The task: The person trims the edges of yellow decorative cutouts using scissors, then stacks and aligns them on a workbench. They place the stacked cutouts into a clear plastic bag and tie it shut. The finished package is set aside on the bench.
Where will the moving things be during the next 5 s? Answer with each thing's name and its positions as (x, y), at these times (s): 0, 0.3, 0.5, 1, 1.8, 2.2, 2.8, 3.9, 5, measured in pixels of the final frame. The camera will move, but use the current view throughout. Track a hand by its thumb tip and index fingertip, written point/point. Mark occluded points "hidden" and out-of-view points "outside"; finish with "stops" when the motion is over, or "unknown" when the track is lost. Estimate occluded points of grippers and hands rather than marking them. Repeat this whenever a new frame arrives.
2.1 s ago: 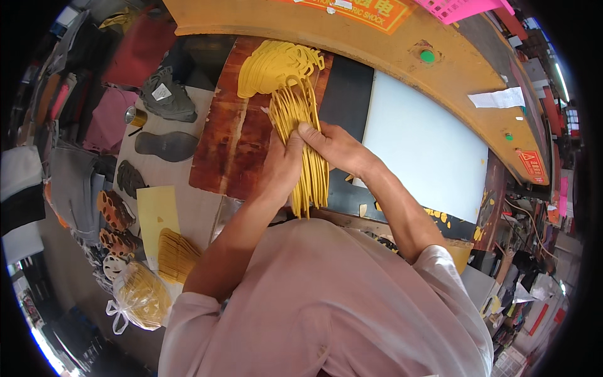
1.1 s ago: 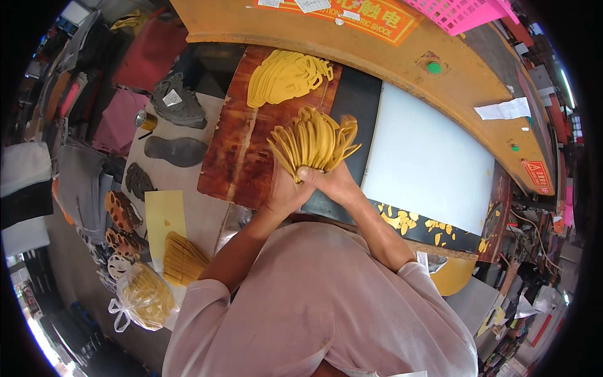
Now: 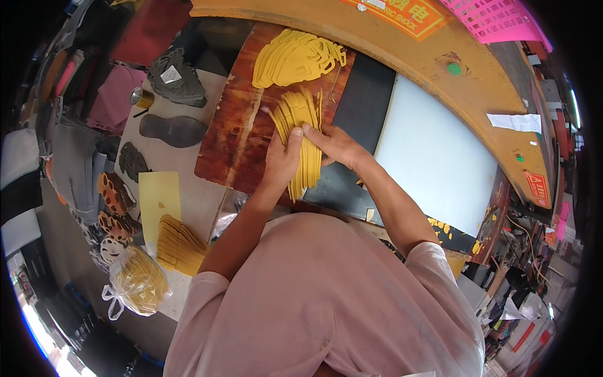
stack of yellow cutouts: (301, 139) (310, 112) (298, 138) (298, 148) (296, 134) (304, 132) (299, 149) (295, 143) (295, 146)
left hand: (299, 132)/(296, 121) (298, 152)/(282, 118) (297, 164)/(285, 132) (289, 134)/(286, 132) (311, 179)/(278, 135) (311, 152)/(290, 122) (309, 177)/(293, 146) (309, 175)/(296, 148) (308, 171)/(298, 148)
right hand: (302, 127)/(307, 130) (312, 158)/(324, 125) (303, 162)/(325, 114) (299, 134)/(306, 134) (305, 170)/(316, 124) (305, 126)/(299, 132) (315, 165)/(317, 131) (319, 164)/(324, 139) (310, 166)/(313, 156)

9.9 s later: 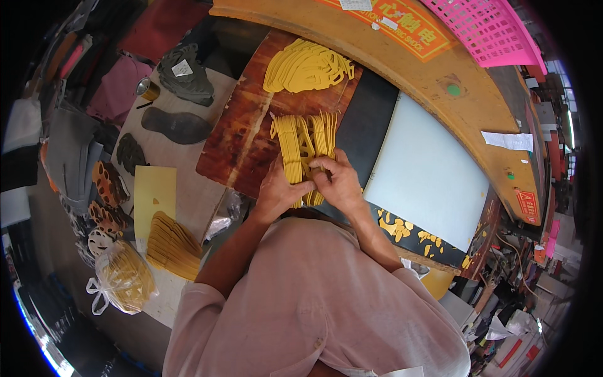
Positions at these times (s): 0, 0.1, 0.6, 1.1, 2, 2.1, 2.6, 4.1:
right hand: (313, 171)/(315, 162) (309, 174)/(314, 163) (311, 173)/(314, 163) (306, 174)/(313, 164) (312, 172)/(314, 163) (308, 174)/(312, 164) (313, 174)/(313, 164) (301, 177)/(309, 166)

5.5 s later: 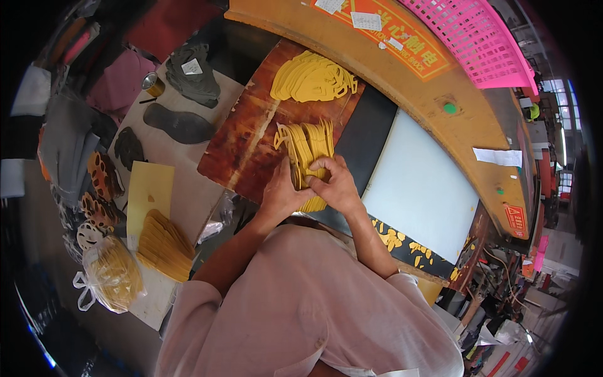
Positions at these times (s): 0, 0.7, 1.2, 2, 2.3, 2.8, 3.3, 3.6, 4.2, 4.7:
stack of yellow cutouts: (308, 158) (304, 152) (345, 144) (337, 146) (329, 156) (323, 167) stops
stack of yellow cutouts: (312, 78) (312, 78) (312, 78) (312, 78) (312, 78) (312, 78) (317, 82) (320, 87) (235, 118) (246, 149)
left hand: (314, 190)/(286, 154) (315, 186)/(287, 155) (349, 188)/(323, 146) (333, 191)/(310, 150) (323, 201)/(307, 163) (286, 155)/(279, 148) (299, 81)/(273, 77) (306, 88)/(290, 85) (248, 153)/(225, 138) (266, 180)/(261, 164)
right hand: (310, 179)/(314, 168) (313, 174)/(313, 158) (335, 190)/(350, 156) (339, 185)/(339, 156) (330, 182)/(333, 170) (342, 186)/(340, 182) (363, 174)/(370, 165) (349, 117)/(352, 111) (257, 148)/(260, 133) (267, 170)/(272, 152)

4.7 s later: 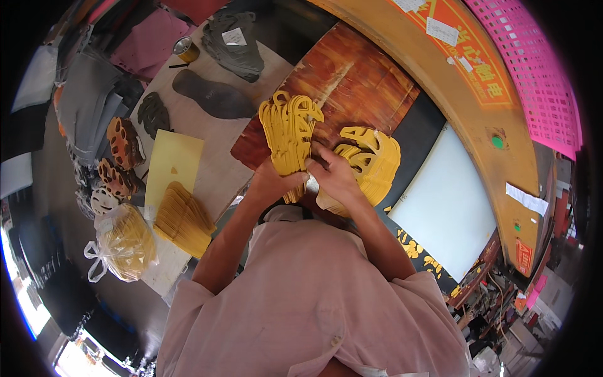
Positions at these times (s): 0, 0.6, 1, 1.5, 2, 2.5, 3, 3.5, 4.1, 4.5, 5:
stack of yellow cutouts: (288, 139) (293, 138) (298, 138) (300, 140) (303, 140) (304, 140) (304, 141) (302, 142) (304, 137) (292, 138) (305, 138)
left hand: (305, 175)/(301, 156) (310, 180)/(316, 154) (309, 179)/(313, 153) (315, 177)/(312, 146) (318, 178)/(313, 148) (319, 176)/(314, 147) (312, 185)/(313, 157) (292, 169)/(301, 155) (309, 162)/(309, 148) (283, 151)/(278, 143) (302, 159)/(304, 147)
right hand: (307, 163)/(313, 143) (308, 168)/(319, 139) (320, 165)/(324, 133) (313, 166)/(320, 151) (326, 161)/(323, 149) (314, 161)/(319, 151) (329, 159)/(322, 152) (312, 163)/(320, 153) (320, 169)/(315, 163) (351, 147)/(341, 137) (309, 151)/(316, 149)

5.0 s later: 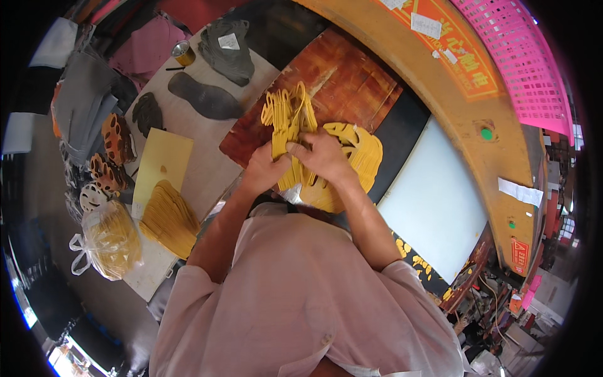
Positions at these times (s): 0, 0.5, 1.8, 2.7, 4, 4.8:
stack of yellow cutouts: (290, 132) (250, 111) (235, 129) (301, 132) stops
left hand: (287, 155)/(289, 145) (246, 122)/(248, 113) (226, 119)/(232, 123) (294, 149)/(295, 144) (301, 158)/(299, 147) (302, 157)/(300, 150)
right hand: (293, 146)/(301, 145) (305, 150)/(302, 141) (336, 145)/(324, 133) (300, 161)/(307, 138) (301, 147)/(304, 144) (306, 145)/(311, 141)

